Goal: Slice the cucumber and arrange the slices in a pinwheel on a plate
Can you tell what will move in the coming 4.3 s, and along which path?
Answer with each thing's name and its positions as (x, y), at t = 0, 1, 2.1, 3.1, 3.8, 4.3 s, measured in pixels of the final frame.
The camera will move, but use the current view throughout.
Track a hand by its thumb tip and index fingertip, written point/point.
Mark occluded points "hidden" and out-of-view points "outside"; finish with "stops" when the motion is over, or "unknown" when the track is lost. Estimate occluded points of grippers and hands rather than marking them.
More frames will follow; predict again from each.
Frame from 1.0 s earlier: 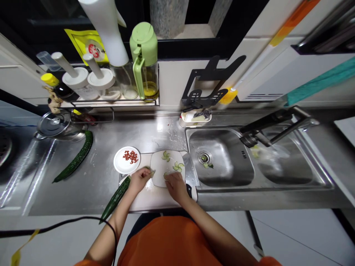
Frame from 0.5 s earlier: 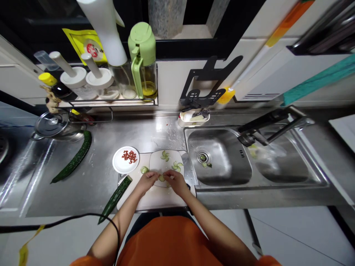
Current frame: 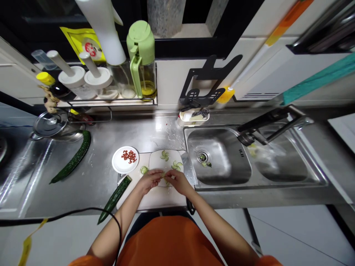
left hand: (163, 174)/(163, 172) (162, 180)/(164, 179) (162, 180)/(163, 180) (143, 173)/(142, 169) stops
right hand: (166, 177)/(165, 178) (167, 175)/(168, 177) (167, 176)/(168, 177) (172, 180)/(171, 182) (173, 182)/(172, 185) (172, 184)/(171, 186)

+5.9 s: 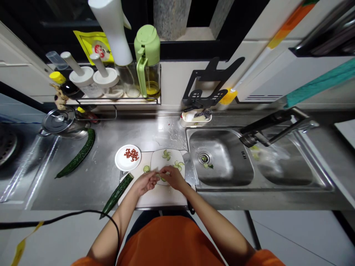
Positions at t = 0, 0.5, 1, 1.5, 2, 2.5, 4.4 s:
thin cucumber slice: (158, 174) (160, 173) (158, 170) (156, 165) stops
right hand: (161, 174)/(160, 176) (162, 175)/(161, 177) (162, 171)/(161, 173) (160, 162)/(159, 163) (160, 164)/(159, 164) (162, 167)/(159, 165) (163, 172)/(159, 171)

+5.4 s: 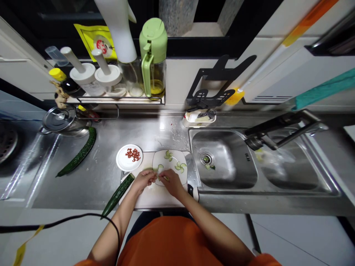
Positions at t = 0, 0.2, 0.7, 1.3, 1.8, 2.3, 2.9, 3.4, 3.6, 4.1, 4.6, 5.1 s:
left hand: (157, 172)/(156, 174) (157, 174)/(156, 172) (156, 170)/(155, 168) (155, 166)/(158, 165) (156, 165)/(159, 165) (155, 165)/(159, 161) (148, 163)/(151, 162) (127, 160)/(127, 157) (128, 160)/(127, 157) (128, 162)/(129, 161) (129, 162)/(130, 162) (151, 169)/(152, 171)
right hand: (161, 177)/(159, 179) (161, 177)/(160, 178) (162, 174)/(159, 173) (163, 170)/(161, 170) (163, 169)/(160, 170) (162, 169)/(160, 170) (163, 169)/(161, 171) (164, 173)/(162, 173) (165, 173)/(163, 174) (164, 174)/(162, 176) (164, 175)/(162, 176) (166, 172)/(164, 173)

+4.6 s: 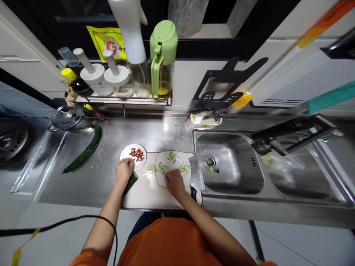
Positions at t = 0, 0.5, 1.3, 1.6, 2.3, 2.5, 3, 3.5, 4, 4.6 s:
left hand: (132, 162)/(133, 162) (155, 170)/(156, 171) (161, 170)/(161, 171) (161, 170)/(161, 171) (151, 168)/(151, 168) (136, 163)/(137, 163) (133, 162)/(134, 162) (133, 161)/(134, 161) (143, 160)/(144, 160) (174, 159)/(174, 159)
right hand: (167, 176)/(165, 177) (169, 174)/(167, 174) (166, 172)/(162, 169) (166, 171)/(163, 169) (168, 171)/(164, 169) (168, 172)/(165, 170) (168, 173)/(165, 172) (168, 173)/(165, 172) (172, 172)/(168, 170) (179, 166)/(175, 164)

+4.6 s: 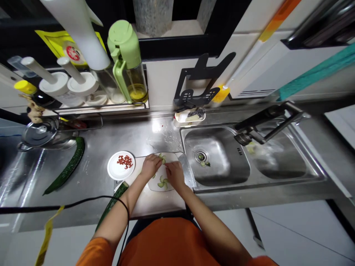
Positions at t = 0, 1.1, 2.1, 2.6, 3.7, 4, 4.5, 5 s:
small red goji berry: hidden hidden hidden hidden (161, 174) (160, 175) (167, 176) (173, 169)
left hand: (162, 161)/(162, 162) (161, 161)/(162, 161) (117, 167)/(118, 163) (118, 164)/(119, 162) (151, 171)/(152, 172) (157, 176)/(158, 176) (166, 178)/(167, 176) (172, 171)/(173, 169)
right hand: (168, 168)/(164, 166) (166, 165)/(163, 160) (165, 174)/(160, 170) (165, 176)/(161, 172) (163, 176)/(160, 174) (162, 175)/(160, 175) (170, 176)/(167, 177) (177, 172)/(174, 173)

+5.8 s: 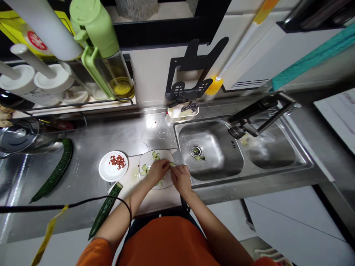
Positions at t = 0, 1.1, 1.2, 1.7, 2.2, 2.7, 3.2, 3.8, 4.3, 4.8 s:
small red goji berry: (138, 166) (138, 166) (137, 167) (144, 171) (150, 175) (157, 180) stops
left hand: (168, 166)/(170, 164) (135, 169)/(137, 165) (136, 169)/(139, 166) (138, 167)/(139, 168) (135, 171)/(138, 169) (157, 184)/(158, 184) (157, 183)/(158, 184) (156, 184)/(158, 182) (141, 181)/(140, 176) (147, 181)/(145, 177)
right hand: (174, 171)/(169, 168) (166, 174)/(162, 173) (165, 175)/(161, 174) (166, 179)/(162, 178) (167, 180)/(163, 179) (165, 183)/(162, 183) (163, 184)/(159, 181) (163, 183)/(159, 181) (175, 176)/(175, 169) (175, 174)/(173, 170)

